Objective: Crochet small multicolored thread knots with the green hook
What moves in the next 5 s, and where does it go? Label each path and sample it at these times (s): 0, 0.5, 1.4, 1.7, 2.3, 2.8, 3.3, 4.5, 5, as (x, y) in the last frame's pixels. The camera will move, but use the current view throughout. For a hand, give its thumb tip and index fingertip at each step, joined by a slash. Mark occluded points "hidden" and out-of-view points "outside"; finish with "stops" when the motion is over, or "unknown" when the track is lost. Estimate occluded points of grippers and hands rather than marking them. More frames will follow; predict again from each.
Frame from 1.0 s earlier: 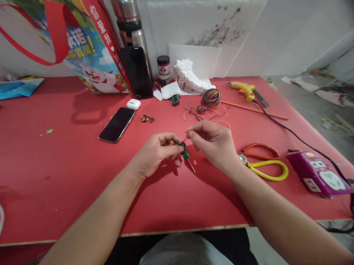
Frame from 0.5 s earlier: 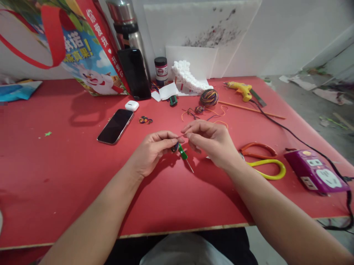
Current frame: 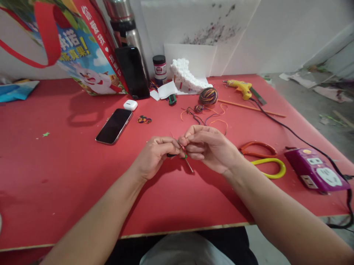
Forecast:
multicolored crocheted thread piece: (177, 152) (178, 143) (177, 143) (178, 143) (177, 141) (176, 142) (180, 146) stops
left hand: (181, 153)/(183, 155) (185, 144)/(181, 142) (184, 141)/(180, 145) (184, 139)/(181, 148) (181, 135)/(180, 146) (180, 128)/(182, 143) (186, 142)/(181, 150) (188, 153)/(183, 143) (186, 140)/(182, 144)
right hand: (187, 141)/(193, 143) (189, 125)/(191, 129) (185, 133)/(190, 135) (180, 135)/(186, 138) (183, 131)/(189, 141) (182, 133)/(188, 138) (187, 130)/(192, 127) (190, 131)/(190, 124) (185, 136)/(185, 129)

